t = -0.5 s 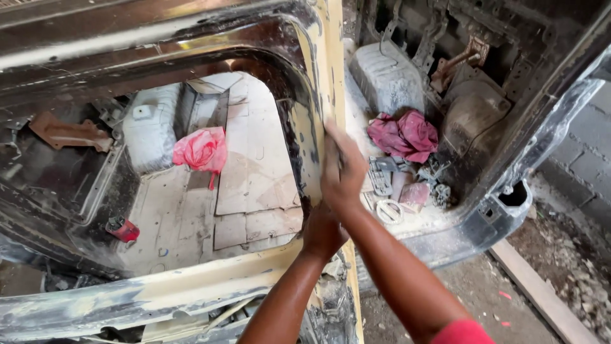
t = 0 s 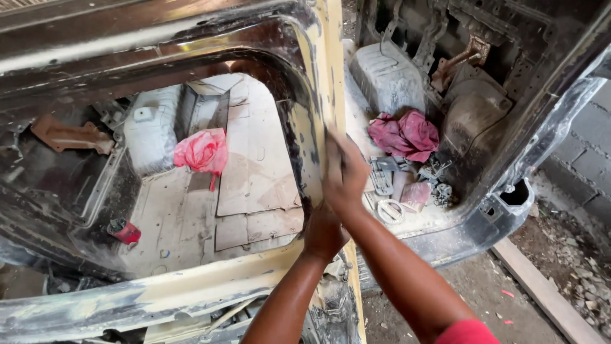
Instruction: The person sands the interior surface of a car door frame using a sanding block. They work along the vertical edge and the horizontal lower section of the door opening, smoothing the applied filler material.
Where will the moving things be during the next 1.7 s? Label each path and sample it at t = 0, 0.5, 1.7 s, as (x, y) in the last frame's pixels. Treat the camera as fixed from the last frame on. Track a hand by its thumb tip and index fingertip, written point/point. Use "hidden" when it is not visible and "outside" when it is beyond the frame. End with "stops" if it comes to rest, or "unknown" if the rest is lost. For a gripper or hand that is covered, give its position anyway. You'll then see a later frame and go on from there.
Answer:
small sanding block: (333, 156) (327, 143) (335, 177)
right hand: (331, 143)/(331, 127) (324, 135)/(327, 117) (336, 169)/(335, 155)

